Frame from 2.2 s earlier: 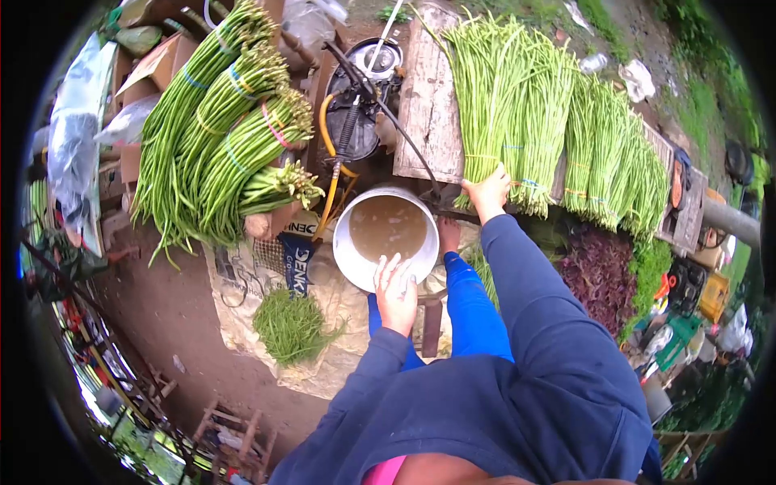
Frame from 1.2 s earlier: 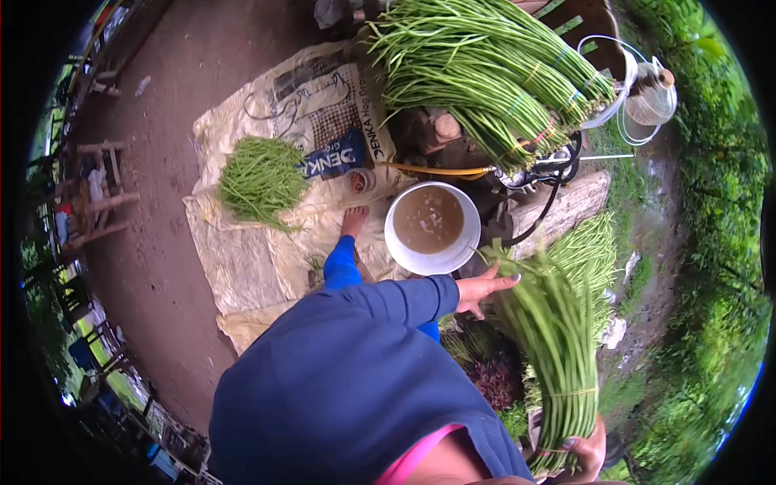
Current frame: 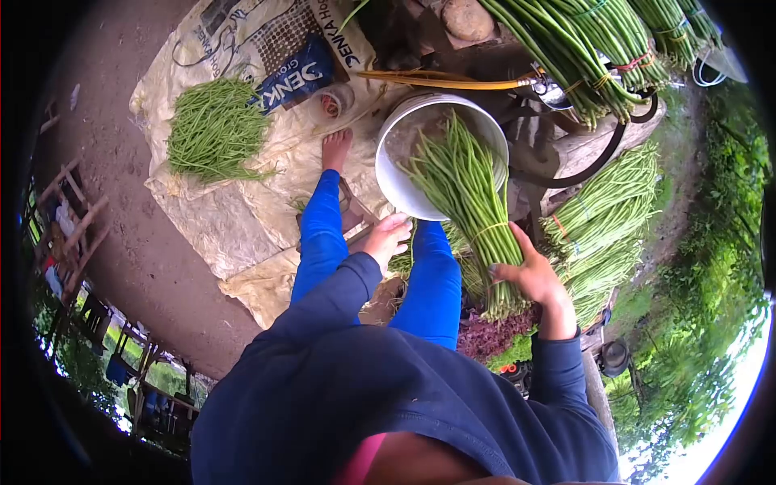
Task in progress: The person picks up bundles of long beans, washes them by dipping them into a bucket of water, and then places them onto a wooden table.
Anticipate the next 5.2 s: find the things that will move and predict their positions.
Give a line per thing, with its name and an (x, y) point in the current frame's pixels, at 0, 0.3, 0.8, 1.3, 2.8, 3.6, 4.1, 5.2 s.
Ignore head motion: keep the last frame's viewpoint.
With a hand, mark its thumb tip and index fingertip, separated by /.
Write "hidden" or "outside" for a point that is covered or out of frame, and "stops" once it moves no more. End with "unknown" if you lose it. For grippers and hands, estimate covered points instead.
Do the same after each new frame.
long bean bundle with yellow band: (470, 206) (439, 166) (458, 196) (441, 148) (536, 239) hidden hidden hidden
left hand: (408, 223)/(405, 217) (392, 209)/(388, 204) (470, 229)/(467, 221) (450, 148)/(433, 140) (432, 175)/(483, 201) (116, 105)/(191, 58) (260, 140)/(294, 132) (534, 234)/(538, 211)
right hand: (500, 268)/(515, 225) (431, 163)/(452, 148) (477, 238)/(488, 208) (458, 140)/(451, 148) (606, 399)/(597, 355) unknown

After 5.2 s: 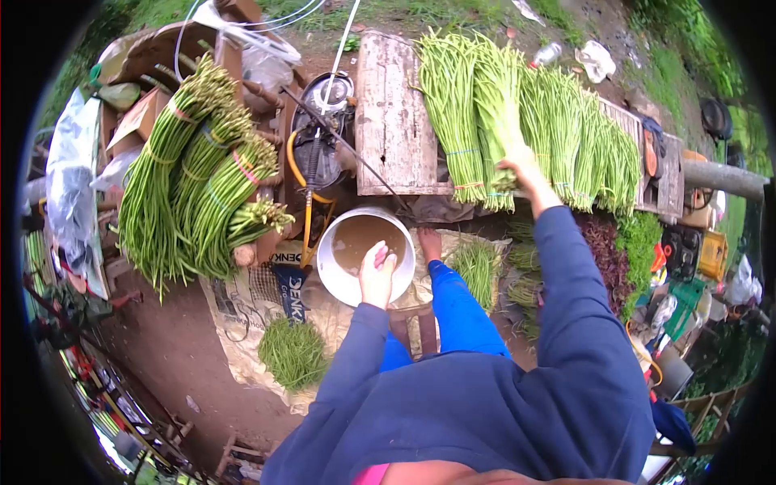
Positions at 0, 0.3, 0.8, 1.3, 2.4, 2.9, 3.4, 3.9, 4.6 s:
long bean bundle with teal and blue bands: (500, 121) (535, 151) (390, 309) (365, 244) (380, 242) (353, 273) (281, 357) (154, 324) (211, 205)
left hand: (391, 257)/(381, 242) (420, 249)/(401, 229) (340, 271)/(358, 262) (349, 318)/(344, 316) (357, 326)/(351, 320) (347, 306)/(368, 295) (306, 328)/(357, 308) (164, 360)/(172, 321) (183, 255)/(199, 238)
right hand: (501, 163)/(502, 147) (604, 235)/(600, 188) (427, 363)/(412, 313) (363, 241)/(365, 247) (383, 254)/(398, 230) (376, 294)/(372, 248) (307, 395)/(271, 339) (142, 308)/(100, 309) (404, 171)/(429, 146)

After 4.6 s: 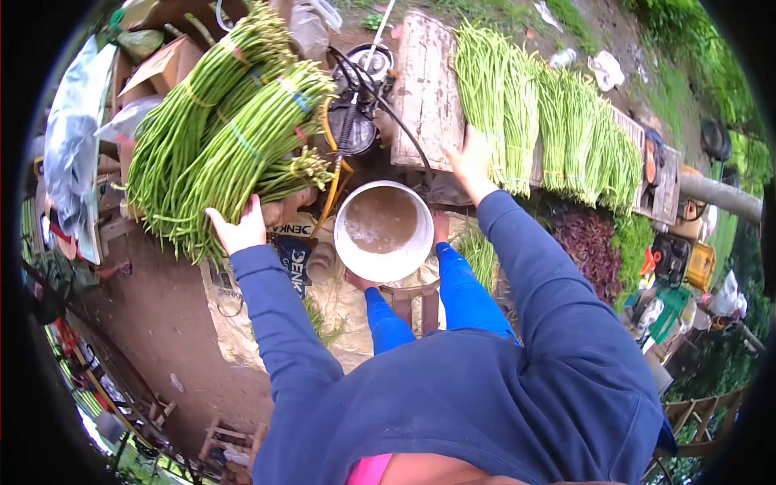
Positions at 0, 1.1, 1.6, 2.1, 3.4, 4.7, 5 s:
long bean bundle with teal and blue bands: (242, 155) (226, 168) stops
long bean bundle with blue and red bands: (483, 103) (541, 256) (391, 247) (383, 221) (378, 240) outside (520, 50)
long bean bundle with yellow and blue bands: (520, 121) (520, 121) (520, 121) (520, 121) (520, 121) (627, 205) (624, 234)
left hand: (204, 207)/(221, 191) (401, 273)/(400, 261) (336, 331)/(334, 325) (363, 311)/(360, 307) (369, 248)/(387, 245) outside/(593, 9) (541, 62)/(535, 58)
right hand: (444, 145)/(469, 125) (606, 361)/(582, 296) (415, 245)/(414, 251) (374, 200)/(372, 204) (377, 264)/(372, 249) (644, 277)/(636, 237) (632, 306)/(626, 274)

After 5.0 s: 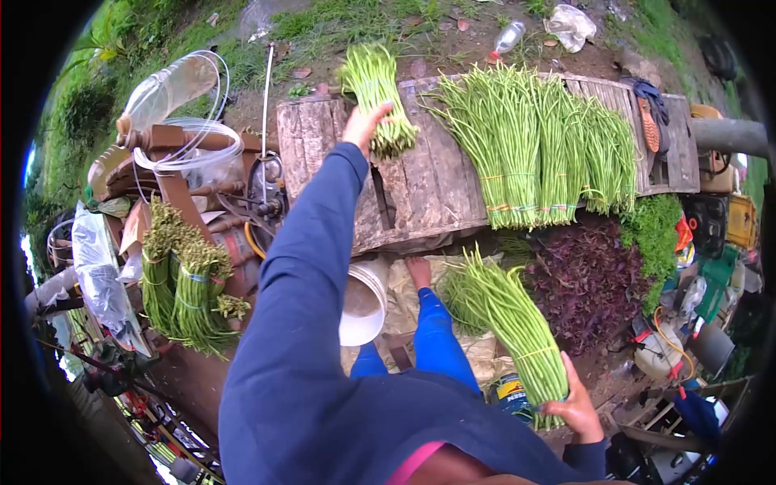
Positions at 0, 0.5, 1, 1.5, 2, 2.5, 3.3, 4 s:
long bean bundle with blue and red bands: (376, 97) (387, 128) stops
long bean bundle with yellow and blue bands: (519, 330) (464, 335) (352, 392) (356, 293) (324, 338) (366, 282) (311, 388) (294, 93)
left hand: (390, 106)/(389, 100) (401, 248)/(388, 229) (325, 342)/(338, 331) (324, 362)/(327, 357) (332, 378)/(334, 371) (340, 375)/(343, 371) (307, 353)/(340, 341) (322, 360)/(335, 352)
right hand: (543, 410)/(563, 352) (504, 417)/(520, 355) (392, 458)/(371, 405) (348, 294)/(352, 297) (334, 361)/(342, 334) (353, 284)/(375, 275) (311, 438)/(304, 393) (265, 162)/(276, 104)

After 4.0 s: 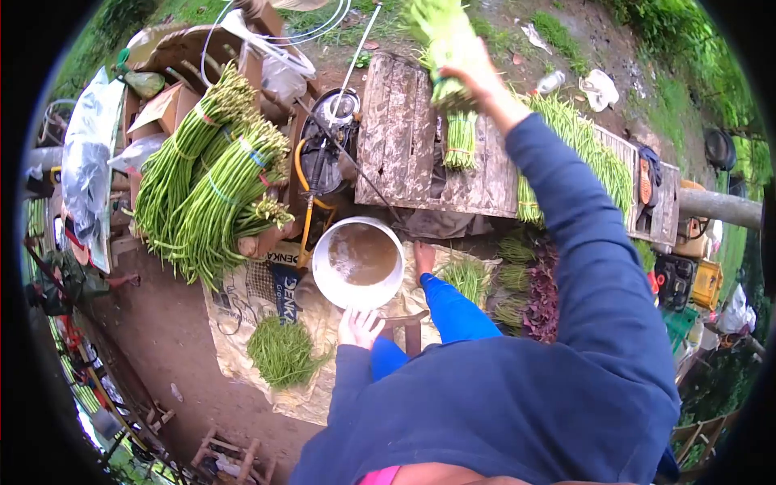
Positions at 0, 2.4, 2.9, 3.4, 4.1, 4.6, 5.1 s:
long bean bundle with yellow and blue bands: (446, 42) (429, 113) stops
long bean bundle with yellow and red bands: hidden hidden (518, 32) (491, 129) stops
long bean bundle with pale bands: (553, 165) (553, 165) (553, 165) (553, 165) (575, 174) (377, 308) (366, 266)

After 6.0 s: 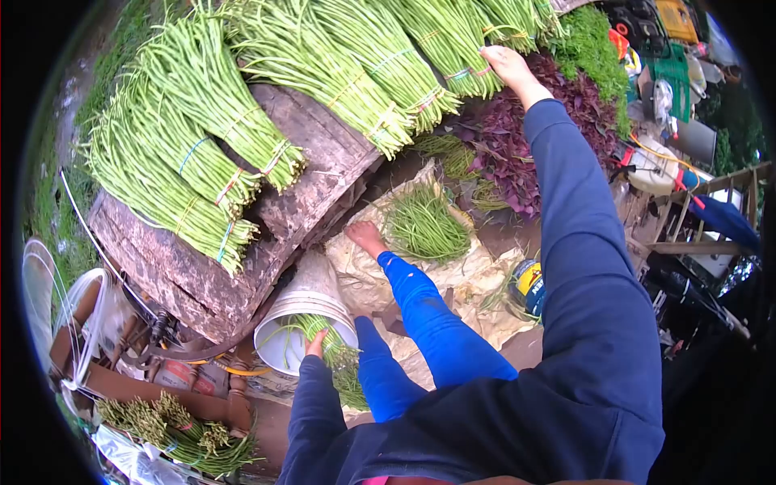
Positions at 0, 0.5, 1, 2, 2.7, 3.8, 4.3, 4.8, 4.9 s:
long bean bundle with pale bands: (325, 339) (328, 346) (323, 345) (315, 349) (312, 335) (311, 323) (316, 343) (323, 309) (332, 311)
green long bean bundle: (491, 24) (478, 43) (564, 253) (505, 4) hidden hidden hidden hidden hidden
left hand: (322, 330)/(316, 328) (321, 332)/(318, 331) (316, 339)/(319, 337) (327, 353)/(317, 342) (330, 334)/(322, 329) (301, 362)/(282, 367) (308, 357)/(285, 362) (308, 361)/(284, 366) (308, 361)/(283, 368)
right hand: (477, 51)/(476, 49) (474, 66)/(481, 45) (559, 267)/(553, 258) (364, 194)/(343, 167) (363, 68)/(346, 57) (319, 325)/(324, 313) (323, 352)/(324, 312) (316, 309)/(324, 298) (324, 311)/(331, 302)

